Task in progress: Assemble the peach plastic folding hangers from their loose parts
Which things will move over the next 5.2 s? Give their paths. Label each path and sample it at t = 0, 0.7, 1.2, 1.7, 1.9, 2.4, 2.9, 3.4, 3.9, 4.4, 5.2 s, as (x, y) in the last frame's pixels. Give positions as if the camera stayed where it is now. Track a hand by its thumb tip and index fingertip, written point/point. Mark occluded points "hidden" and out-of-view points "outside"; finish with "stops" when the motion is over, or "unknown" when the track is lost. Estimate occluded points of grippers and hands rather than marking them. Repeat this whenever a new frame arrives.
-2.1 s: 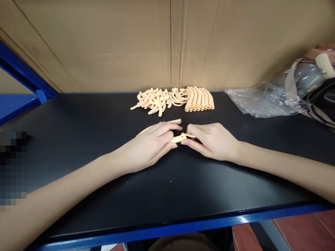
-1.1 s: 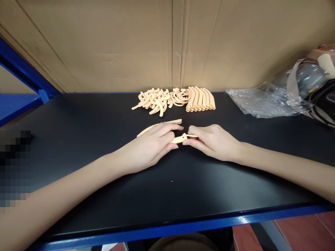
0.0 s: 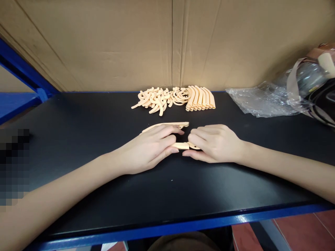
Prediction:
peach folding hanger: (170, 134) (166, 144) (166, 149) (167, 150) (167, 150) (168, 151) (172, 147) (187, 152) (186, 154) (178, 145) (143, 126)
left hand: (178, 148)/(175, 152) (174, 139)/(177, 135) (175, 139)/(171, 131) (169, 132)/(167, 133) (168, 132)/(166, 129) (168, 133)/(166, 129) (172, 138)/(169, 132) (169, 142)/(181, 143) (177, 157)/(184, 137) (175, 154)/(174, 129) (145, 135)/(142, 121)
right hand: (183, 154)/(194, 145) (189, 159)/(184, 160) (184, 154)/(179, 155) (186, 169)/(176, 167) (184, 196)/(181, 175) (191, 170)/(176, 177) (188, 134)/(181, 129) (189, 130)/(185, 125) (187, 136)/(183, 131) (184, 140)/(179, 135) (186, 139)/(183, 140)

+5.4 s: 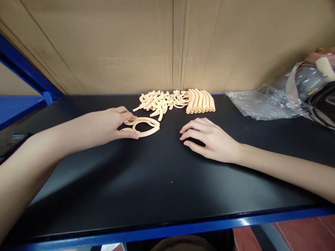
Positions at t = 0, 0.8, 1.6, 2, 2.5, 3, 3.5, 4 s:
short peach hanger clip piece: hidden hidden hidden hidden (143, 106) (142, 104) (182, 119) (190, 138)
left hand: (142, 132)/(139, 124) (139, 134)/(139, 122) (147, 118)/(149, 113) (147, 119)/(149, 113) (149, 119)/(149, 114) (147, 116)/(144, 99) (181, 166)/(203, 142) (189, 195)/(201, 160)
right hand: (186, 141)/(183, 143) (185, 142)/(183, 143) (186, 143)/(184, 142) (186, 142)/(183, 143) (186, 142)/(183, 143) (186, 142)/(183, 143) (188, 141)/(180, 125) (199, 129)/(187, 132)

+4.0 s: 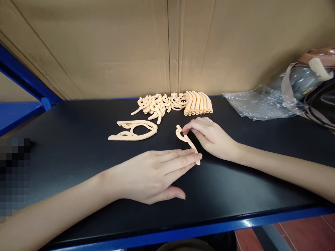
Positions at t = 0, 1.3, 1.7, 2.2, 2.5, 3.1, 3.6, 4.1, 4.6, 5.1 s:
short peach hanger clip piece: (187, 141) (184, 143) (184, 143) (184, 143) (184, 140) (185, 145) (185, 148) (184, 144) stops
short peach hanger clip piece: hidden (160, 116) (155, 125) (191, 139) (190, 140) (180, 145) stops
peach hanger hook: hidden hidden hidden hidden hidden hidden hidden hidden (179, 100) (178, 89)
left hand: (188, 199)/(199, 163) (172, 126)/(164, 128) (169, 127)/(167, 116) (184, 162)/(197, 162) (175, 150)/(178, 139) (177, 151)/(177, 135) (175, 149)/(179, 127) (172, 147)/(181, 128) stops
right hand: (197, 131)/(185, 135) (190, 133)/(186, 138) (190, 133)/(181, 119) (188, 132)/(184, 134) (188, 134)/(181, 127) (184, 140)/(180, 141) (184, 142)/(180, 143) (190, 113)/(187, 114) (182, 102)/(184, 104) (182, 96)/(185, 99)

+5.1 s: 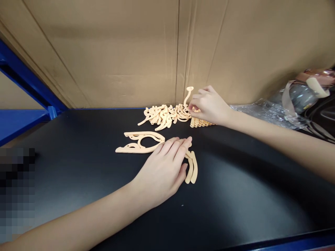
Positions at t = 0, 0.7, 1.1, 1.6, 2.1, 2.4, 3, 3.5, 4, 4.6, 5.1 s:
short peach hanger clip piece: (194, 158) (194, 158) (194, 158) (194, 158) (194, 158) (194, 158) (194, 158) (194, 158) (194, 158) (194, 158) (198, 164)
peach hanger hook: (186, 102) (207, 165) (207, 169) stops
long peach hanger arm: hidden (215, 116) (215, 116) (214, 115) (215, 112) (215, 112) (222, 112) (223, 111) (208, 115) (198, 136) (198, 136)
long peach hanger arm: hidden (212, 116) (212, 116) (212, 116) (214, 115) (215, 114) (221, 115) (222, 114) (207, 118) (198, 139) (198, 139)
left hand: (184, 163)/(191, 142) (185, 163)/(190, 141) (185, 163)/(190, 143) (184, 162)/(189, 142) (185, 162)/(189, 143) (185, 163)/(189, 143) (185, 163)/(189, 143) (185, 164)/(189, 143) (186, 163)/(191, 144) (187, 164)/(191, 145) (188, 164)/(194, 153)
right hand: (191, 108)/(193, 112) (216, 167)/(221, 176) (219, 129)/(217, 128) (218, 119)/(212, 119) (218, 120)/(215, 119) (219, 120)/(217, 119) (223, 118)/(225, 115) (227, 116)/(234, 124) (218, 125)/(228, 129) (208, 144)/(215, 142) (206, 145)/(219, 144)

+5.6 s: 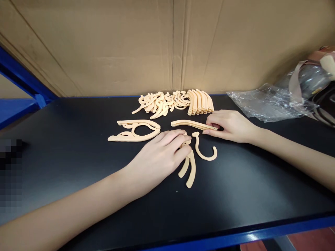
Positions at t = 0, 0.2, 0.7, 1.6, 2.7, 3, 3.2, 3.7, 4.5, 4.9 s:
peach hanger hook: (203, 156) (203, 156) (202, 155) (221, 147) (222, 127) (230, 125) (228, 141) (222, 158) (220, 132) (221, 129)
long peach hanger arm: (194, 123) (193, 123) (193, 123) (193, 123) (195, 123) (194, 110) (188, 120) (201, 146) (170, 125) (177, 143)
left hand: (179, 150)/(188, 147) (179, 149)/(189, 144) (176, 148)/(188, 142) (176, 148)/(189, 145) (175, 150)/(189, 143) (180, 150)/(198, 135) (182, 146)/(198, 126) (184, 145)/(190, 132) (169, 131)/(167, 127) (184, 145)/(179, 143)
right hand: (204, 132)/(215, 130) (204, 131)/(206, 128) (206, 140)/(200, 141) (214, 131)/(216, 135) (209, 123)/(203, 119) (213, 117)/(207, 115) (209, 130)/(202, 127) (208, 143)/(193, 141) (208, 130)/(195, 119) (201, 136)/(199, 132)

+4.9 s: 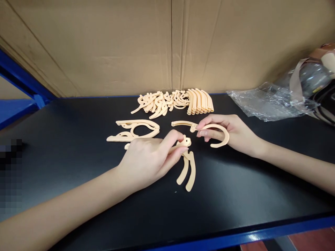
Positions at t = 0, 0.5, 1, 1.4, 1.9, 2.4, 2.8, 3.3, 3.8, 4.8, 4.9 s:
peach hanger hook: (220, 128) (214, 123) (208, 127) (208, 127) (206, 127) (205, 132) (207, 128) (209, 126) (215, 124) (165, 115) (167, 115)
long peach hanger arm: (175, 143) (175, 143) (174, 143) (174, 143) (175, 144) (173, 143) (175, 144) (172, 143) (168, 141) (150, 156) (151, 156)
long peach hanger arm: (191, 124) (191, 124) (191, 124) (191, 124) (191, 124) (191, 124) (191, 124) (191, 124) (191, 124) (200, 138) (201, 137)
left hand: (182, 145)/(178, 143) (183, 146)/(178, 149) (187, 154)/(186, 152) (186, 153)/(187, 151) (182, 155)/(192, 152) (186, 156)/(192, 156) (184, 153)/(189, 152) (179, 149)/(185, 146) (181, 145)/(186, 136) (172, 124)/(166, 134) (173, 126)/(167, 136)
right hand: (200, 135)/(198, 131) (202, 139)/(198, 131) (202, 146)/(192, 128) (202, 145)/(192, 127) (202, 146)/(191, 128) (203, 152)/(189, 132) (201, 149)/(191, 128) (198, 144)/(192, 125) (210, 124)/(199, 114) (198, 137)/(194, 130) (196, 140)/(195, 136)

